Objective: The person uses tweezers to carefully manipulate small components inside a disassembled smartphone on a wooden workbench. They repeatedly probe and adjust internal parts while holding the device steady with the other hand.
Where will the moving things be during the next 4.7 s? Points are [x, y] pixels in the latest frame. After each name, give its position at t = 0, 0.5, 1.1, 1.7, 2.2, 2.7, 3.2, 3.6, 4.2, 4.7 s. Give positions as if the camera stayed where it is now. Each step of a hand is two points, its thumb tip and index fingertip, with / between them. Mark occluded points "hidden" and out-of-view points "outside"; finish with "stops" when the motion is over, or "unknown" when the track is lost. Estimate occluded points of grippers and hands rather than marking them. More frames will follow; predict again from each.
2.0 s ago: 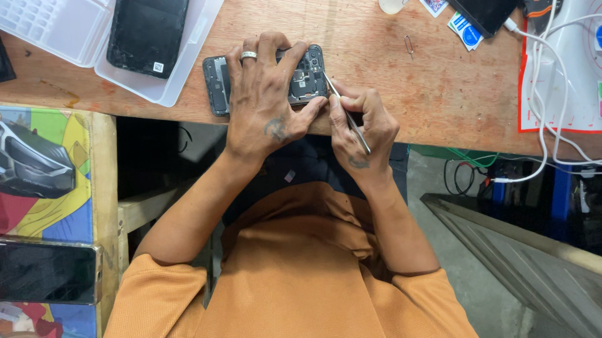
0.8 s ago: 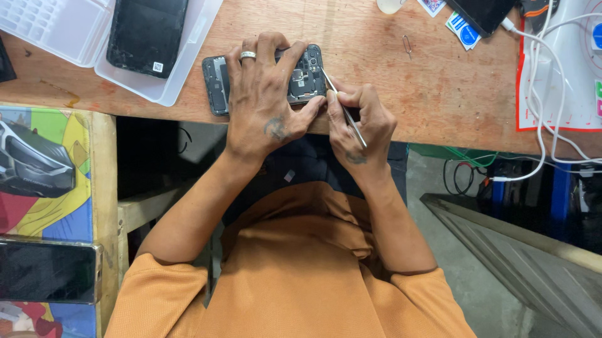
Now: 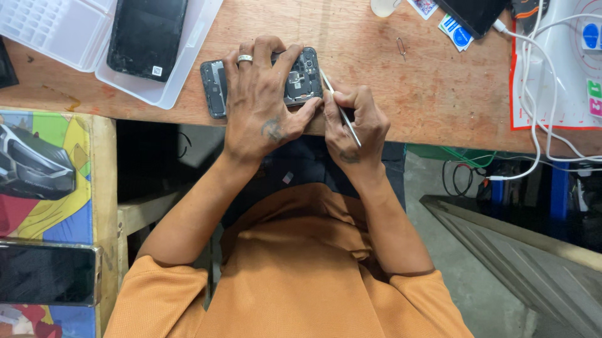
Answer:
metal tweezers: [340, 109] [341, 110] [336, 105] [338, 103] [337, 103] [337, 104] [336, 124] [328, 119] [331, 124] [329, 123]
left hand: [318, 106]/[299, 50] [319, 106]/[300, 49] [319, 105]/[300, 48] [319, 104]/[300, 47] [318, 106]/[299, 47] [318, 104]/[299, 46] [310, 105]/[304, 63] [310, 91]/[303, 63] stops
right hand: [328, 91]/[340, 99] [327, 91]/[338, 100] [324, 90]/[336, 98] [326, 88]/[339, 98] [324, 89]/[338, 98] [324, 90]/[337, 98] [323, 110]/[336, 114] [320, 104]/[328, 114] [320, 107]/[331, 119] [320, 106]/[331, 118]

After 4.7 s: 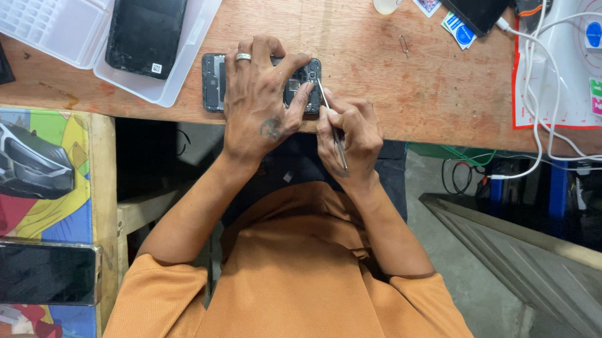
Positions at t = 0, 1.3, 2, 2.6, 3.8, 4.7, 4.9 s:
metal tweezers: [332, 124] [337, 124] [336, 126] [334, 120] [336, 114] stops
right hand: [323, 106]/[334, 119] [326, 105]/[338, 118] [327, 107]/[336, 116] [325, 103]/[334, 111] [327, 97]/[338, 105] stops

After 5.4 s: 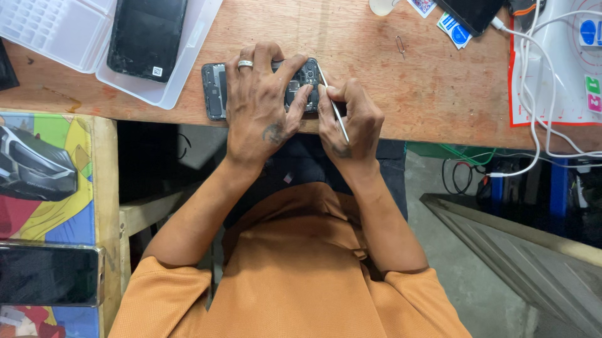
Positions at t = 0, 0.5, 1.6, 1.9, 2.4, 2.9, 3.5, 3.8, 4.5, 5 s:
metal tweezers: [334, 105] [356, 85] [349, 95] [346, 93] [355, 101] [345, 116] [337, 119] [334, 125] [332, 129] [341, 127]
left hand: [311, 89]/[302, 56] [310, 91]/[303, 57] [310, 90]/[304, 56] [311, 91]/[304, 57] [310, 99]/[304, 60] [314, 100]/[292, 63] [317, 100]/[299, 69] [316, 101]/[300, 66] [311, 106]/[301, 73] [311, 106]/[301, 73]
right hand: [323, 88]/[334, 96] [337, 70]/[347, 80] [332, 80]/[343, 90] [328, 78]/[342, 90] [339, 86]/[350, 93] [332, 100]/[343, 111] [326, 105]/[337, 109] [322, 114]/[329, 115] [321, 113]/[333, 121] [328, 108]/[341, 119]

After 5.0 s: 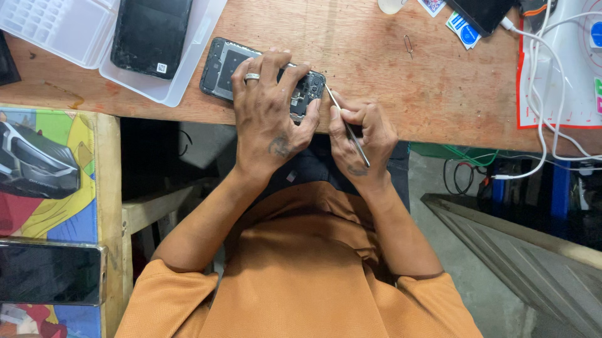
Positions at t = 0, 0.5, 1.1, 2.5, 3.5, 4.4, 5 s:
metal tweezers: [347, 126] [346, 113] [350, 122] [382, 124] [355, 131] [347, 134] [344, 130]
left hand: [316, 104]/[307, 70] [317, 106]/[308, 70] [316, 110]/[310, 73] [340, 97]/[334, 96] [323, 116]/[313, 73] [322, 113]/[312, 74] [320, 117]/[314, 79]
right hand: [333, 107]/[347, 118] [334, 97]/[345, 105] [337, 101]/[348, 111] [362, 110]/[373, 114] [341, 114]/[354, 124] [334, 111]/[349, 124] [330, 115]/[342, 120]

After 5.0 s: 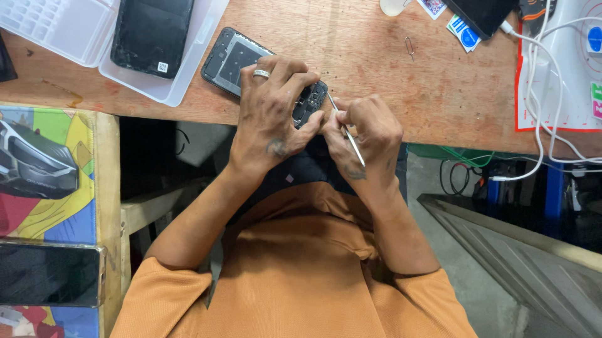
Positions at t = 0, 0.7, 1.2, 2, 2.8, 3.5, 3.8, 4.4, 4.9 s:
disassembled black smartphone frame: [264, 80] [266, 78] [264, 80] [267, 69] [270, 66] [279, 62] stops
left hand: [322, 116]/[316, 78] [323, 114]/[306, 66] [319, 112]/[306, 72] [311, 117]/[311, 79] [307, 117]/[310, 81] [297, 84]/[289, 44] [298, 86]/[292, 46] [297, 88]/[294, 47] [307, 90]/[293, 47]

